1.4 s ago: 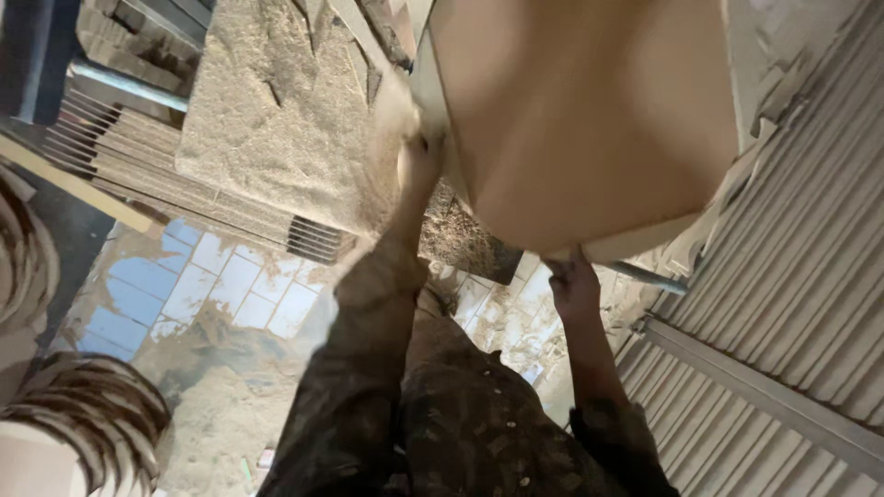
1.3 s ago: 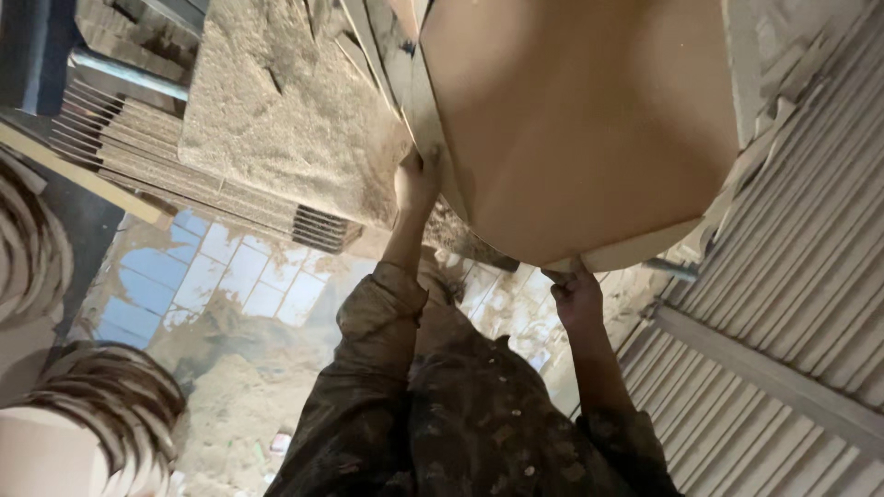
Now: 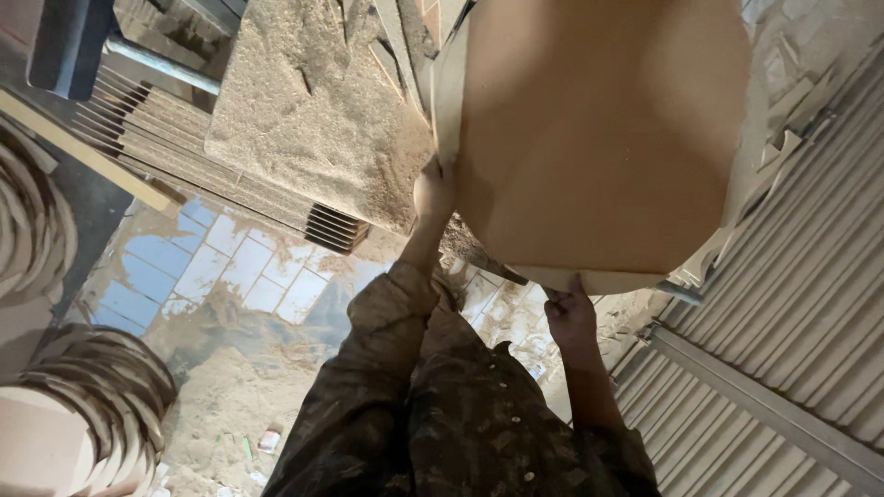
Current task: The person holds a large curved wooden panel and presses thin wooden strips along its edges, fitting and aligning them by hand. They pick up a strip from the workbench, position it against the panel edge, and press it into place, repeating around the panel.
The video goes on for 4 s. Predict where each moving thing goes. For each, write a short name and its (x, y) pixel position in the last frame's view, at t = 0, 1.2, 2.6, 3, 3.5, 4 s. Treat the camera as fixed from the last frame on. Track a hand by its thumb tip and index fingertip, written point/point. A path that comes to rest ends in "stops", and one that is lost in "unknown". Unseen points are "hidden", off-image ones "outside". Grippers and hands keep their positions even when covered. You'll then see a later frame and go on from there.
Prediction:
round wooden panel with edge strips: (597, 131) (623, 126) (630, 136) (625, 151) (599, 167) (597, 152)
left hand: (457, 146)/(453, 157) (468, 123)/(465, 147) (472, 121)/(459, 149) (467, 134)/(455, 153) (454, 130)/(440, 156) (457, 149)/(451, 178)
right hand: (579, 264)/(569, 267) (574, 262)/(560, 251) (549, 261)/(539, 254) (537, 282)/(525, 276) (510, 290)/(493, 281) (532, 318)/(525, 295)

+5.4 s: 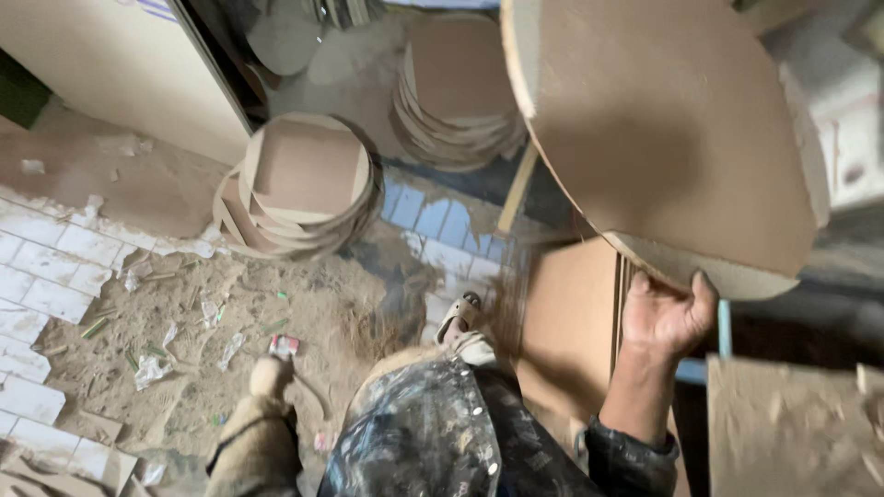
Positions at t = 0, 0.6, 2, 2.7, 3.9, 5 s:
round wooden panel with edge strips: (663, 138) (464, 80) stops
square wooden panel with edge strips: (569, 320) (569, 320) (569, 320) (555, 307) hidden outside
left hand: (296, 347)/(293, 362) (354, 346)/(358, 366) (406, 190)/(391, 196) (426, 204)/(413, 205) (390, 237)/(375, 191) outside
right hand: (702, 276)/(704, 249) (468, 154)/(476, 154) (565, 320)/(593, 340) (563, 305)/(598, 307) unknown

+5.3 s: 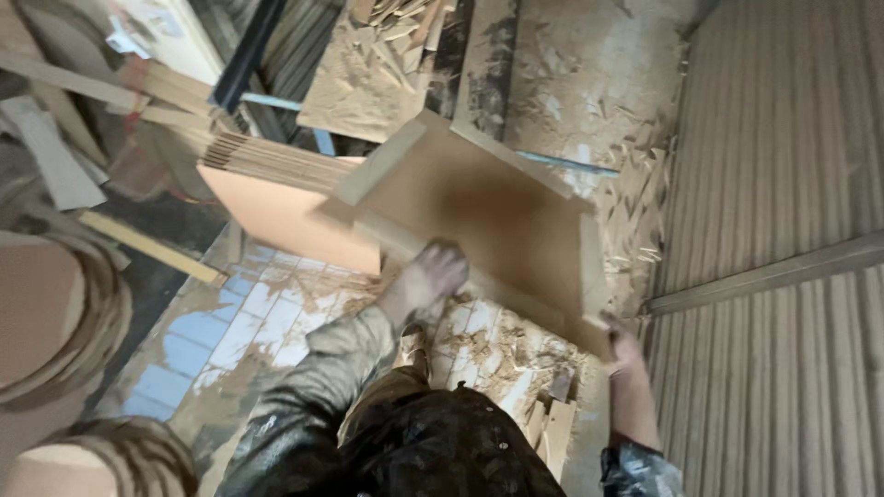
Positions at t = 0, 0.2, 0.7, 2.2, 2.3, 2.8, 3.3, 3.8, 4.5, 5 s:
square wooden panel with edge strips: (477, 232) (467, 239) (493, 172) (506, 104) (507, 106) (505, 108) (506, 108) (506, 88) (524, 59) (518, 97)
left hand: (446, 288)/(460, 275) (446, 314)/(454, 303) (427, 228)/(403, 214) (447, 158)/(448, 170) (446, 161)/(446, 172) (440, 162)/(439, 173) (452, 160)/(454, 171) (453, 141)/(455, 155) (456, 100)/(454, 115) (449, 155)/(450, 167)
right hand: (603, 308)/(593, 303) (585, 314)/(572, 314) (577, 235)/(580, 236) (591, 168)/(604, 155) (589, 170)/(603, 158) (584, 172)/(599, 160) (587, 177)/(604, 166) (583, 161)/(598, 147) (581, 132)/(597, 121) (584, 167)/(599, 153)

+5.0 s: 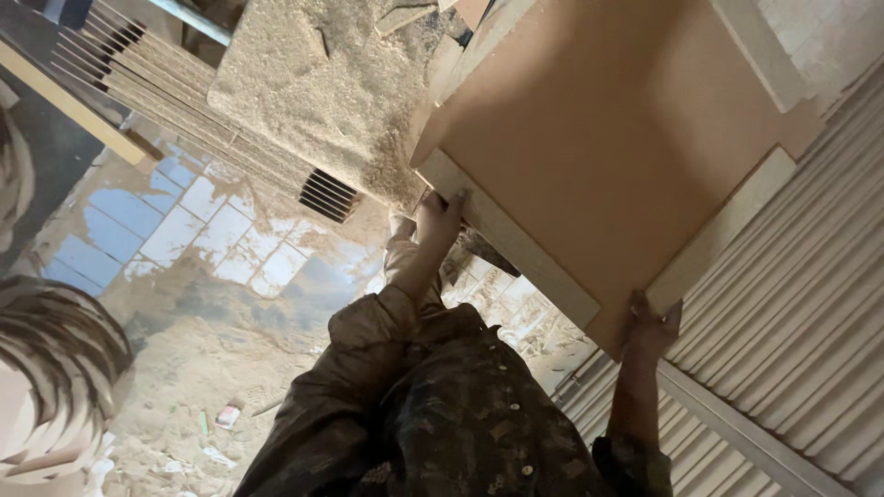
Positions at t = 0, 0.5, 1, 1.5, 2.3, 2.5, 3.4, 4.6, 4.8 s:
square wooden panel with edge strips: (615, 145) (613, 146) (609, 140) (606, 145) (602, 136) (597, 132) (620, 122) (602, 139) (597, 134)
left hand: (463, 192)/(459, 200) (463, 185)/(457, 192) (461, 169)/(455, 178) (451, 165)/(447, 176) (457, 128)/(452, 152) (473, 162)/(465, 173) (478, 137)/(469, 149) (467, 158)/(458, 171) (462, 153)/(455, 162)
right hand: (636, 295)/(669, 281) (634, 295)/(667, 286) (629, 292)/(659, 285) (612, 299)/(642, 286) (598, 289)/(628, 284) (592, 286)/(616, 279) (600, 275)/(614, 266) (597, 284)/(592, 276) (586, 288)/(579, 280)

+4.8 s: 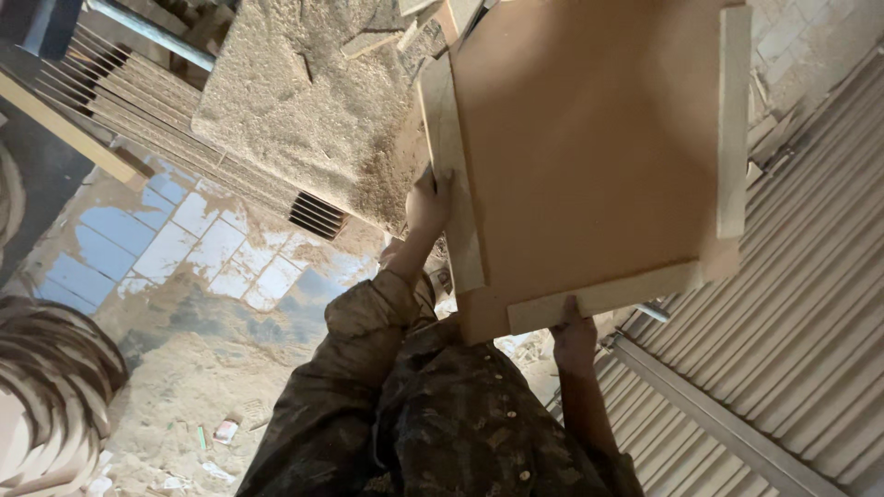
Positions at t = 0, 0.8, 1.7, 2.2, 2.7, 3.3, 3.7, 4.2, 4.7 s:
square wooden panel with edge strips: (583, 149) (620, 109) (598, 148) (609, 131) (595, 156) (588, 166) (585, 153) (588, 152) (680, 67)
left hand: (449, 171)/(442, 179) (480, 79)/(471, 100) (444, 188)/(434, 199) (465, 166)/(454, 157) (428, 150)/(422, 160) (416, 111)/(406, 125) (404, 218)/(392, 221) (439, 212)/(440, 229) (507, 66)/(495, 98)
right hand: (576, 301)/(569, 293) (589, 252)/(584, 248) (594, 297)/(589, 287) (601, 272)/(597, 264) (560, 306)/(565, 290) (548, 300)/(538, 291) (551, 299)/(551, 295) (532, 286)/(535, 280) (579, 178)/(581, 168)

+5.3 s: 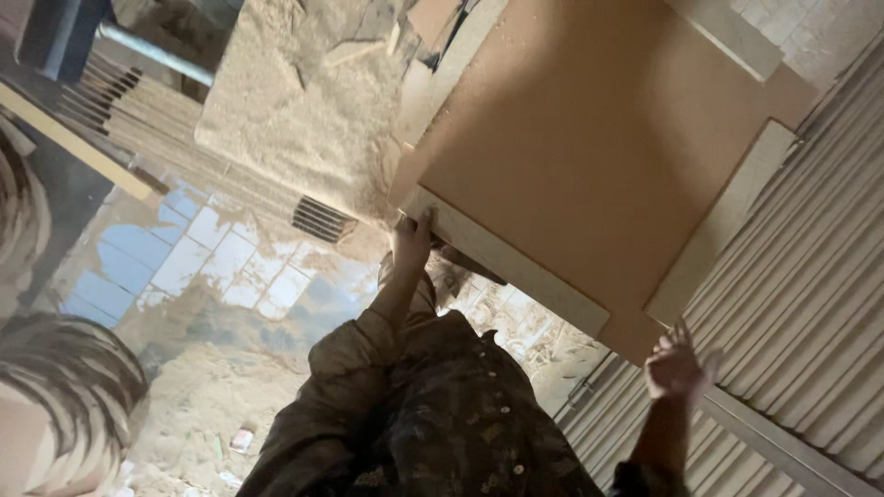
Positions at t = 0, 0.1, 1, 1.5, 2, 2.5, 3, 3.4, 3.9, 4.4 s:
square wooden panel with edge strips: (601, 152) (592, 157) (579, 149) (577, 150) (583, 141) (616, 85) (579, 157) (585, 142) (574, 142) (572, 137)
left hand: (429, 208)/(432, 214) (428, 213)/(433, 218) (423, 177)/(425, 196) (439, 183)/(436, 194) (448, 163)/(438, 180) (479, 74)/(467, 105) (436, 174)/(432, 189) (440, 123)/(432, 152) (436, 103)/(428, 130) (447, 151)/(436, 169)
right hand: (723, 342)/(679, 310) (707, 311)/(678, 297) (645, 287)/(645, 283) (629, 293)/(625, 289) (604, 291)/(595, 284) (628, 237)/(620, 236) (586, 304)/(588, 299) (626, 274)/(624, 266) (591, 283)/(587, 276) (576, 272)/(568, 268)

